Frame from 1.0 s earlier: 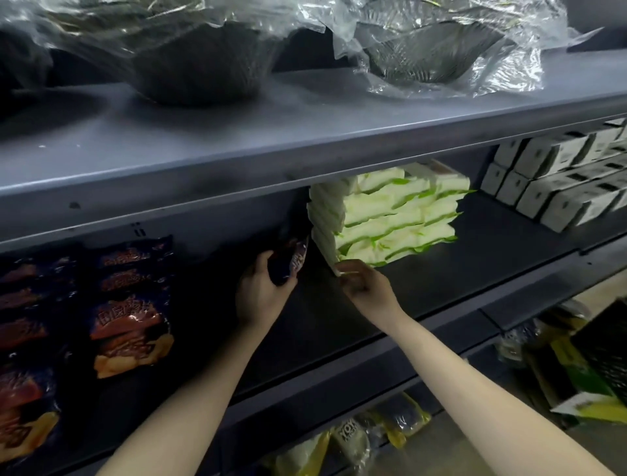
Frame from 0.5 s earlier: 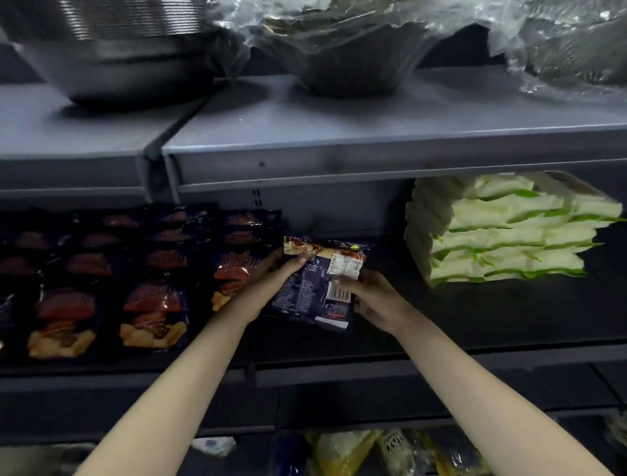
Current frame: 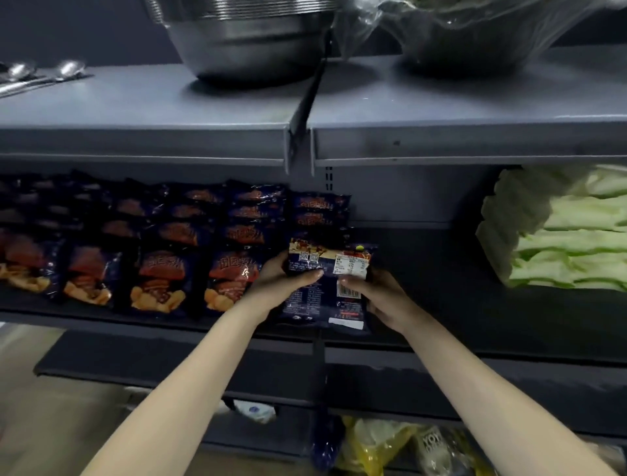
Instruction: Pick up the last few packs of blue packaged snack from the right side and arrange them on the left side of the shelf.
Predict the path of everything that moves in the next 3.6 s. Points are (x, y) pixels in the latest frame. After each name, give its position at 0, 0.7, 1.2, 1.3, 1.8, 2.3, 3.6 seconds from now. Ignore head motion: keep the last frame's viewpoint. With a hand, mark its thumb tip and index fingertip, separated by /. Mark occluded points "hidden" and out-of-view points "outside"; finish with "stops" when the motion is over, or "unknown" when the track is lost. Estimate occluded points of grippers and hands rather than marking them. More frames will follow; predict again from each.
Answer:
blue snack bag: (327, 286) (320, 292) (349, 266) (344, 271) (337, 388) (334, 283) (315, 281)
left hand: (327, 271)/(314, 249) (290, 277)/(306, 286) (305, 275)/(302, 270) (301, 263)/(285, 235) (341, 361)/(346, 344) (332, 292)/(320, 264) (301, 342)/(293, 288)
right hand: (338, 280)/(335, 269) (345, 311)/(335, 277) (382, 262)/(383, 254) (375, 262)/(377, 251) (332, 322)/(337, 291) (378, 303)/(377, 275) (333, 298)/(352, 272)

